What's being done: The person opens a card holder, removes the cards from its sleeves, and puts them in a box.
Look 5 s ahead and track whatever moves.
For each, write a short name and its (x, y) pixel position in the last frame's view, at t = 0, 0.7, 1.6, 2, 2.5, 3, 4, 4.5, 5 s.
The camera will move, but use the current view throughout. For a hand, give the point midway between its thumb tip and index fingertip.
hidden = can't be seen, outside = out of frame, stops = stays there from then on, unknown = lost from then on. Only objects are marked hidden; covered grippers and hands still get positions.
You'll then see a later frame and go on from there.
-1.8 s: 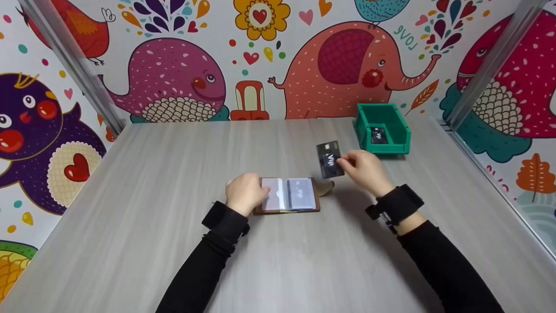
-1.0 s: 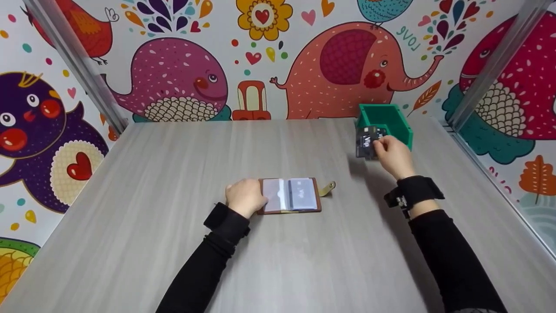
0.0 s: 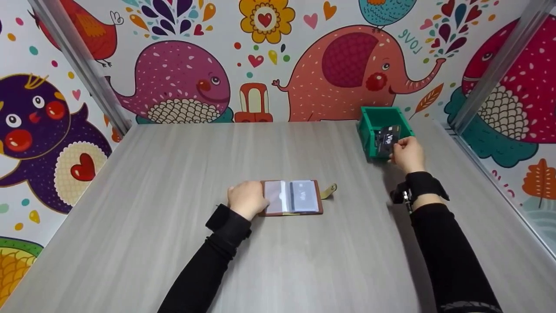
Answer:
right hand: (397, 148) (391, 147) (355, 150) (332, 164) (316, 182) (310, 186) (311, 188) (309, 190) (304, 193)

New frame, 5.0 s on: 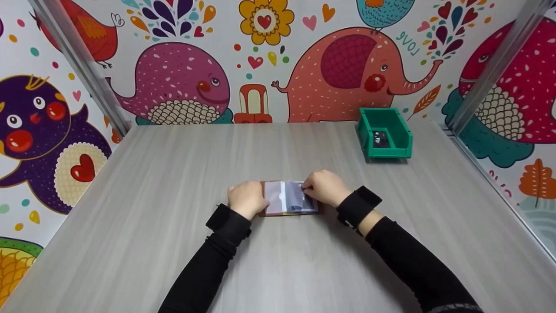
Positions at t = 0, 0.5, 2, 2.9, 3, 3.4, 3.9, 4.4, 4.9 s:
left hand: (262, 204) (262, 204) (294, 202) (293, 206) (292, 205) (289, 204) (280, 203) (269, 200) (262, 201)

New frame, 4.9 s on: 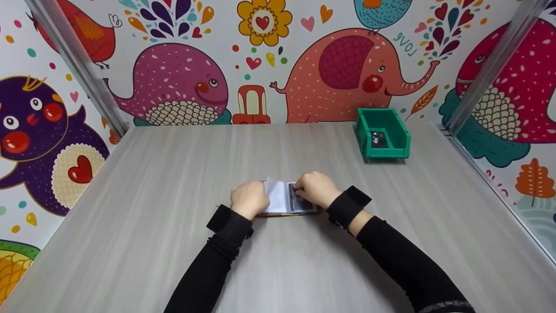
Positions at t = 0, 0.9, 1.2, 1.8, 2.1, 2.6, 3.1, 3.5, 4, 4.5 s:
left hand: (261, 202) (262, 204) (262, 206) (261, 204) (261, 203) (261, 203) (261, 203) (261, 203) (262, 202) (276, 194)
right hand: (296, 196) (296, 196) (296, 197) (296, 197) (296, 197) (303, 191) (310, 195) stops

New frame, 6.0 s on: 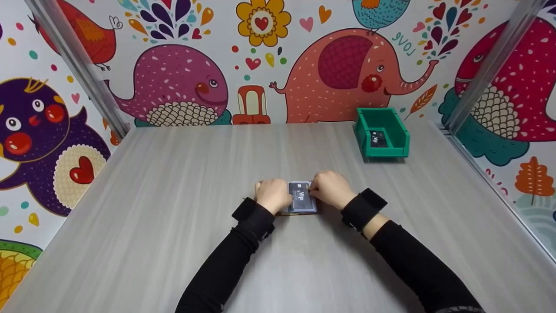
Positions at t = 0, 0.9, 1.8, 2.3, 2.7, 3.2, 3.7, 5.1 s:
black VIP card: (301, 197) (300, 196) (300, 196) (299, 196) (295, 196) (284, 195) (282, 193) (282, 189)
left hand: (287, 201) (290, 199) (290, 200) (288, 200) (283, 200) (273, 201) (271, 201) (267, 197)

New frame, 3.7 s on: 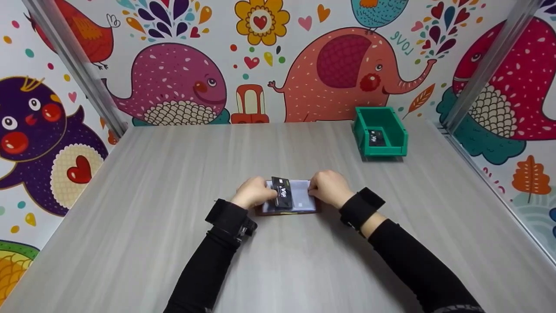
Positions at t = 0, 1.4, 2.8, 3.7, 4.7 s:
black VIP card: (281, 192) (281, 188) (296, 189) (297, 187) (347, 155)
left hand: (270, 200) (266, 196) (281, 199) (282, 198) (256, 202)
right hand: (309, 196) (314, 190) (305, 192) (309, 192) (357, 161)

